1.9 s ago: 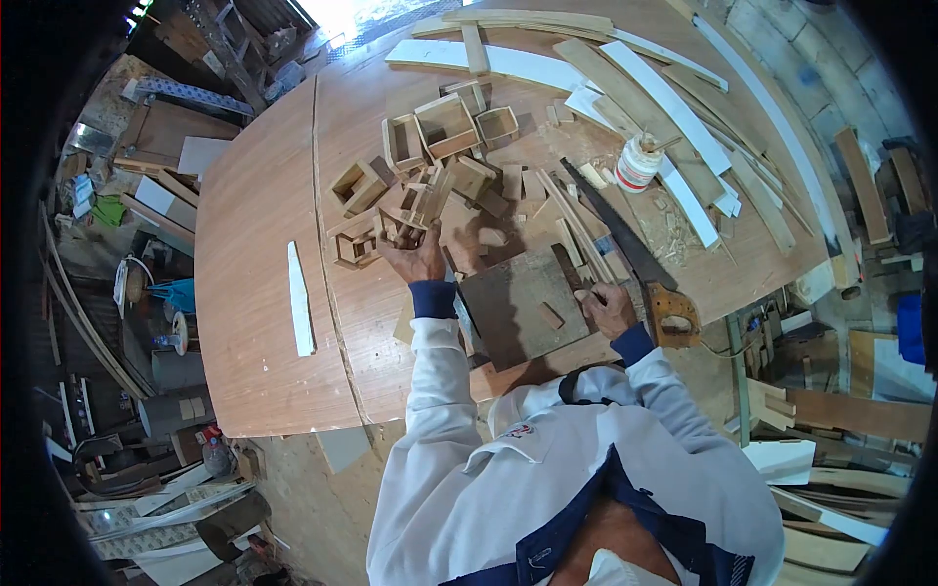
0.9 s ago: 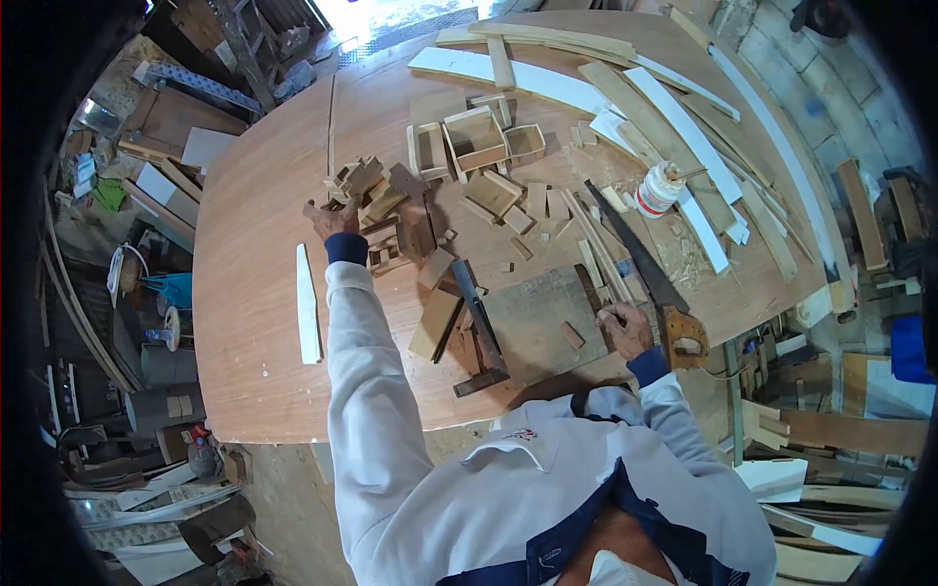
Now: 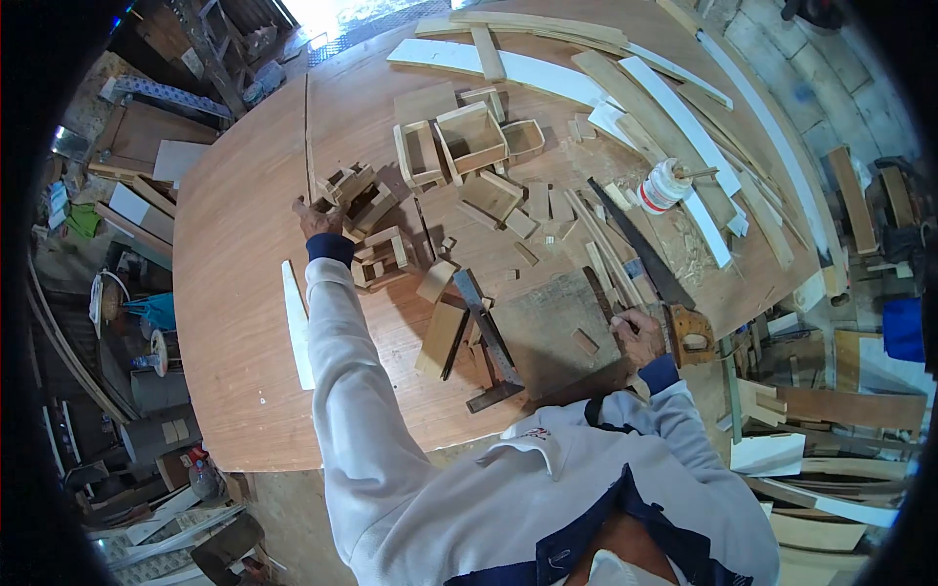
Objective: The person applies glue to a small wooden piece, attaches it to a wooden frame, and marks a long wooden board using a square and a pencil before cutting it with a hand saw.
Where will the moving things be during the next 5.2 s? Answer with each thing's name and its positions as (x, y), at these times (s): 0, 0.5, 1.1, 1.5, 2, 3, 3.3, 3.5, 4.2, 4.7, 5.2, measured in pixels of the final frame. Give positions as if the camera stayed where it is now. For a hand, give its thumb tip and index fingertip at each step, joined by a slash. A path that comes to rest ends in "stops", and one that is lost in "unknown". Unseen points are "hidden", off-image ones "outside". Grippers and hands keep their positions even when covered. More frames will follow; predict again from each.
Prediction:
rectangular wooden block: (440, 340) (440, 340) (440, 340) (440, 340) (440, 340) (440, 340) (440, 340) (440, 340) (439, 323) (441, 323) (530, 327)
small reddish wooden piece: (586, 343) (586, 343) (586, 343) (586, 343) (586, 343) (586, 343) (583, 338) (583, 324) stops
left hand: (343, 204)/(300, 198) (341, 218)/(303, 202) (344, 222)/(296, 198) (342, 228)/(301, 204) (278, 214)/(262, 220) (547, 376)/(538, 349) (559, 390)/(554, 366) (516, 378)/(504, 358) (430, 343)/(407, 323) (440, 344)/(423, 325) (530, 347)/(503, 313)
right hand: (617, 321)/(616, 322) (617, 320)/(616, 323) (616, 320)/(617, 321) (617, 319)/(617, 319) (624, 316)/(622, 316) (612, 340)/(621, 344) (581, 346)/(588, 338) (590, 332)/(594, 326) (619, 372)/(625, 372) (606, 376)/(608, 378) (592, 340)/(600, 318)

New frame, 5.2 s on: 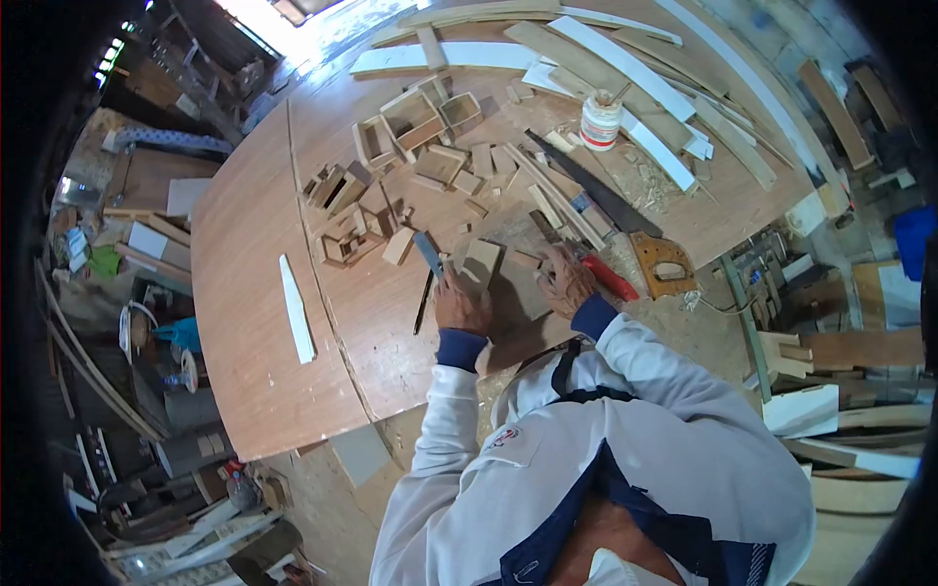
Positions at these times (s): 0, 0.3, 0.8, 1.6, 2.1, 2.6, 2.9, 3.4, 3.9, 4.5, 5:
rectangular wooden block: (478, 270) (482, 264) (476, 276) (476, 276) (476, 276) (476, 276) (476, 276) (476, 276) (476, 276) (476, 276) (447, 271)
long wide wooden board with one white face: (604, 76) (604, 76) (604, 76) (604, 76) (612, 71) (652, 40) (621, 72) (532, 184) (447, 263) (463, 222) (529, 180)
left hand: (481, 290)/(448, 259) (489, 292)/(450, 259) (572, 249)/(552, 224) (656, 244)/(645, 229) (660, 240)/(649, 228) (687, 168)/(672, 146) (660, 98)/(656, 86) (564, 191)/(560, 176) (506, 273)/(501, 258) (491, 331)/(467, 311) (459, 296)/(418, 288)
right hand: (539, 273)/(543, 250) (618, 233)/(619, 222) (674, 158)/(681, 146) (670, 132)/(679, 120) (680, 110)/(685, 98) (748, 114)/(745, 96) (764, 152)/(765, 143) (729, 194)/(731, 186) (594, 285)/(586, 219) (612, 282)/(622, 228) (642, 290)/(668, 247)

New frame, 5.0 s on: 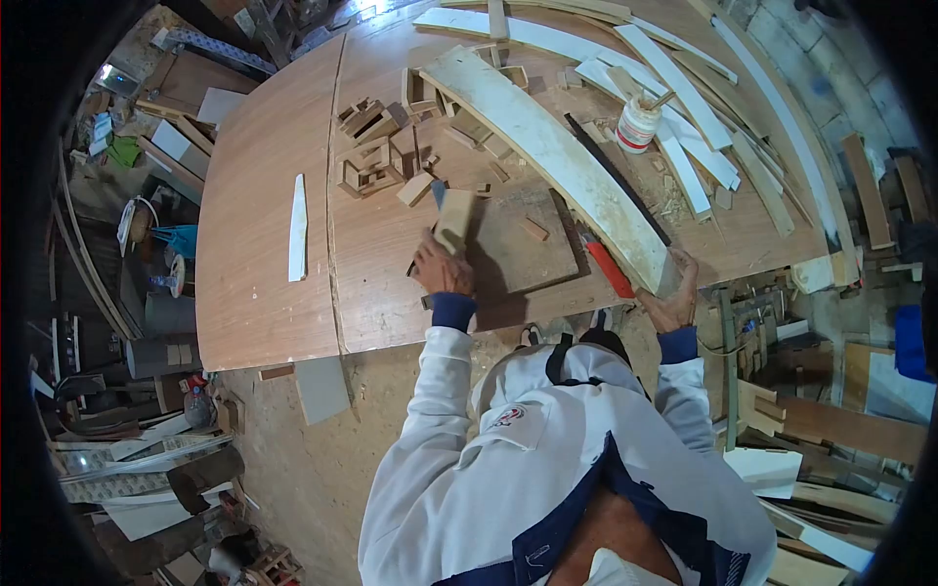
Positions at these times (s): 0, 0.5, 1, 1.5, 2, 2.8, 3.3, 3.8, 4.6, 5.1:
rectangular wooden block: (456, 220) (438, 208) stops
long wide wooden board with one white face: (557, 155) (535, 186) (474, 249) (460, 269) (437, 270) (435, 251) (462, 251) (461, 238) (458, 232) (460, 228)
metal try square: (441, 198) (441, 198) (441, 198) (441, 198) (441, 198) (441, 198) (441, 198) (441, 198) (448, 273) (446, 279)
left hand: (461, 247)/(424, 228) (431, 232)/(394, 220) (430, 300)/(407, 280) (437, 289)/(435, 251) (398, 299)/(393, 252) (404, 298)/(386, 253) (432, 299)/(419, 242) (434, 287)/(419, 229) (430, 277)/(423, 221) (431, 275)/(420, 220)
right hand: (639, 286)/(675, 251) (630, 297)/(659, 259) (593, 296)/(597, 252) (567, 275)/(564, 263) (574, 192)/(569, 201) (538, 240)/(546, 232) (614, 206)/(623, 200) (472, 297)/(467, 293) (462, 306)/(450, 296) (504, 324)/(489, 321)

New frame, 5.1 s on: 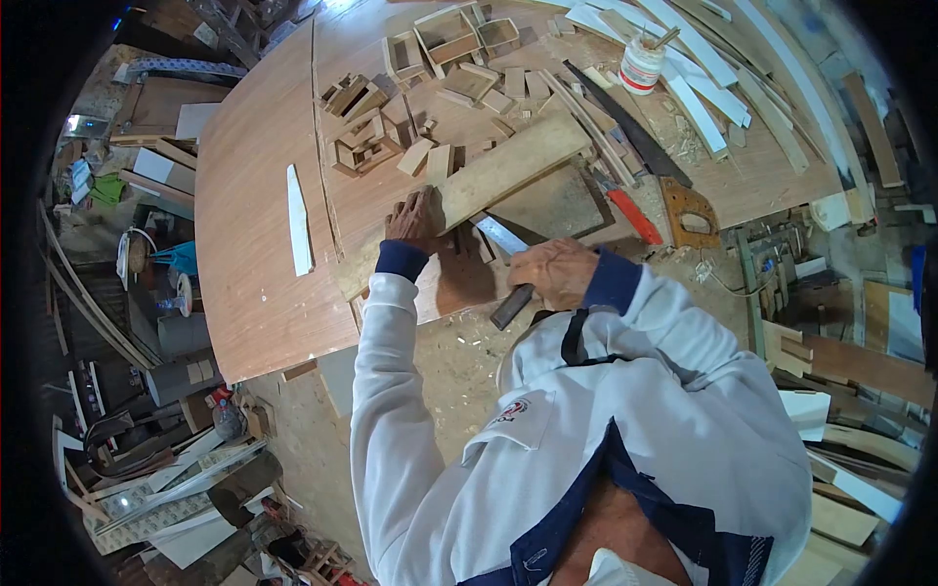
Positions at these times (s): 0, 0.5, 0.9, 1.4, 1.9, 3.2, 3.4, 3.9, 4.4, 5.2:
metal try square: (509, 243) (565, 205) (530, 146) (525, 144) (527, 142) (530, 145) (529, 147) (521, 155) (514, 154) (511, 152)
left hand: (446, 244)/(426, 188) (446, 251)/(430, 191) (441, 241)/(423, 192) (472, 244)/(458, 239) (475, 244)/(468, 246) (537, 213)/(536, 188) (534, 218)/(537, 194) (522, 227)/(532, 201) (522, 230)/(533, 198) (513, 229)/(527, 191)
right hand: (536, 286)/(519, 285) (614, 275)/(592, 258) (548, 209)/(531, 197) (543, 212)/(530, 199) (544, 212)/(534, 197) (599, 160)/(612, 146) (593, 169)/(611, 157) (593, 168)/(602, 148) stops

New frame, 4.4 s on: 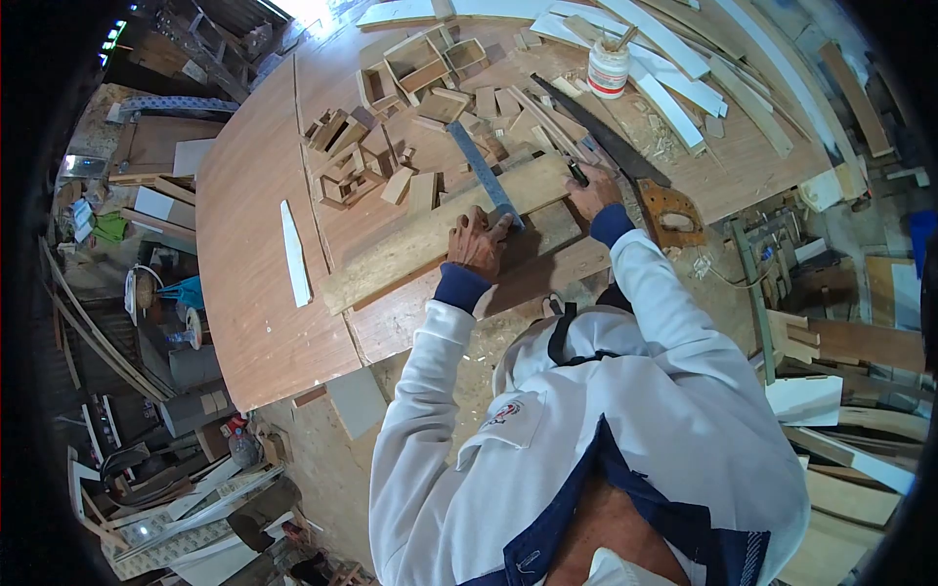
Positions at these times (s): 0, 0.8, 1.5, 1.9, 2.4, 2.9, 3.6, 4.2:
dark pencil: (577, 173) (577, 173) (577, 172) (577, 172) (577, 171) (577, 170) (588, 146) (517, 184)
left hand: (501, 248)/(509, 217) (493, 248)/(502, 210) (493, 245)/(500, 206) (495, 248)/(502, 202) (494, 248)/(507, 202) (487, 251)/(499, 202) (485, 252)/(488, 198) (487, 249)/(489, 199)
right hand: (567, 179)/(570, 162) (564, 178)/(569, 160) (565, 179)/(569, 163) (564, 178)/(569, 162) (565, 178)/(568, 163) (566, 178)/(567, 160) (596, 144)/(598, 144) (506, 183)/(503, 177)

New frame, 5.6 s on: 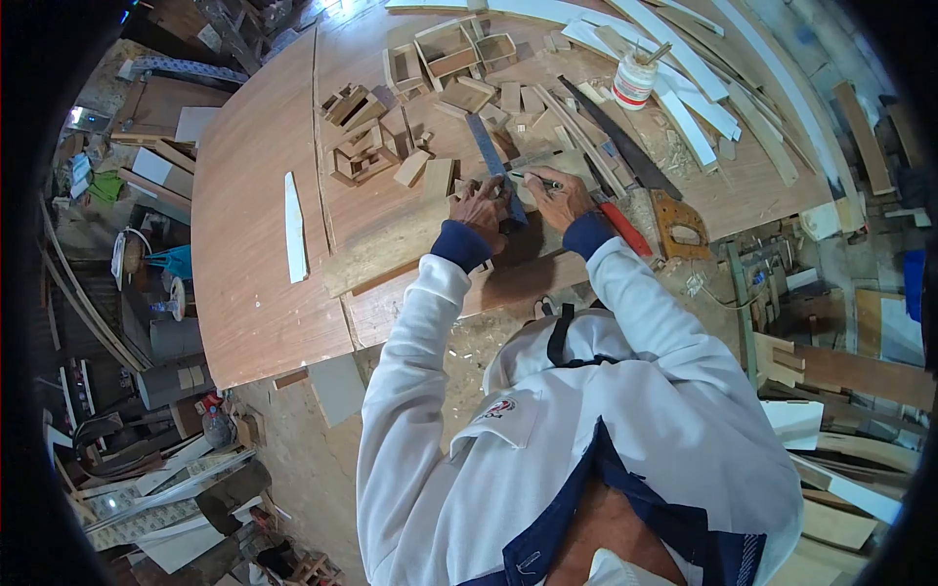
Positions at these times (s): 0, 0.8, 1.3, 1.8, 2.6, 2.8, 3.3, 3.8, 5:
metal try square: (494, 164) (496, 165) (496, 169) (512, 164) (510, 165) (499, 165) (472, 158) (481, 157) (491, 153)
dark pencil: (539, 180) (557, 199) (570, 203) (558, 213) (575, 216) (565, 209) (532, 187) (542, 190) (549, 196)
left hand: (498, 240)/(508, 192) (498, 242)/(508, 194) (501, 237)/(502, 214) (497, 231)/(484, 197) (488, 221)/(488, 203) (490, 215)/(483, 188) (502, 232)/(485, 176) (507, 227)/(508, 189) (513, 224)/(510, 188)
right hand: (528, 178)/(527, 175) (538, 211)/(547, 206) (557, 198)/(568, 208) (532, 216)/(534, 229) (548, 214)/(545, 229) (534, 212)/(535, 226) (504, 197)/(512, 221) (511, 200)/(520, 217) (522, 198)/(522, 217)

